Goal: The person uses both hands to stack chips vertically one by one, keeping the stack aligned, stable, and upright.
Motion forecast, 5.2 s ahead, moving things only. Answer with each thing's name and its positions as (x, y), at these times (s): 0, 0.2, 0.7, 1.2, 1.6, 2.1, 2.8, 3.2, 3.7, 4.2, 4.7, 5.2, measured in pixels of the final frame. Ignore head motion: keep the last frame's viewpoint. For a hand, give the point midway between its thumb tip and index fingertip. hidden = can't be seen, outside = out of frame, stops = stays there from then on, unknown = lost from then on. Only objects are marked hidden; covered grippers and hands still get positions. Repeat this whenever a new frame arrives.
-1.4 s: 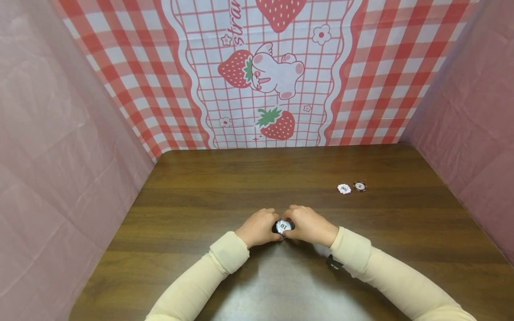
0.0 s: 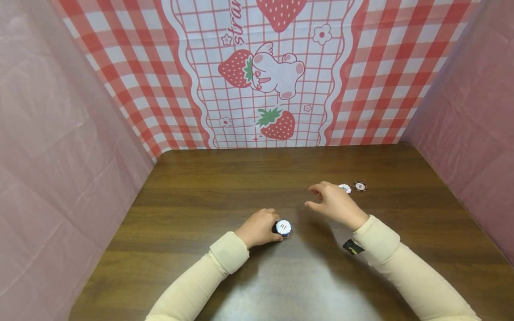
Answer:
purple and white 500 poker chip: (345, 188) (345, 188) (345, 188) (344, 188) (344, 189) (344, 188) (341, 189) (336, 190) (323, 193) (306, 206) (292, 218) (284, 227)
right hand: (312, 197) (323, 189) (341, 184) (350, 191) (350, 194) (350, 193) (346, 194) (340, 193) (328, 196) (311, 206) (297, 220) (291, 229)

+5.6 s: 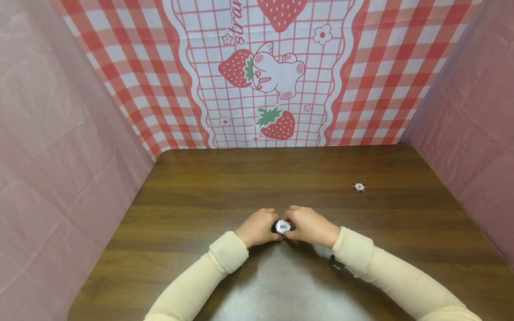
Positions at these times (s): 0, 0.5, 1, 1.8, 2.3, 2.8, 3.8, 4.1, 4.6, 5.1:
right hand: (289, 228) (289, 228) (292, 217) (332, 183) (352, 183) (363, 190) (364, 188) (364, 188) (363, 189) (355, 192)

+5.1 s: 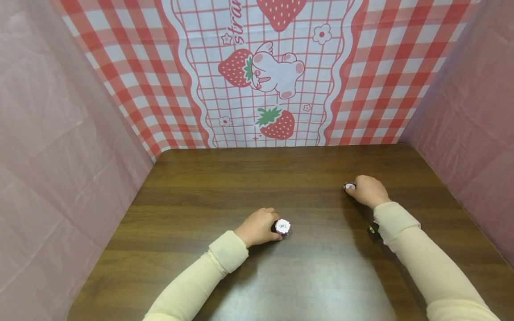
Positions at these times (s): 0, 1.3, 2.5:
black and white poker chip: (350, 187) (301, 209) (282, 225)
right hand: (355, 191) (308, 210) (287, 225)

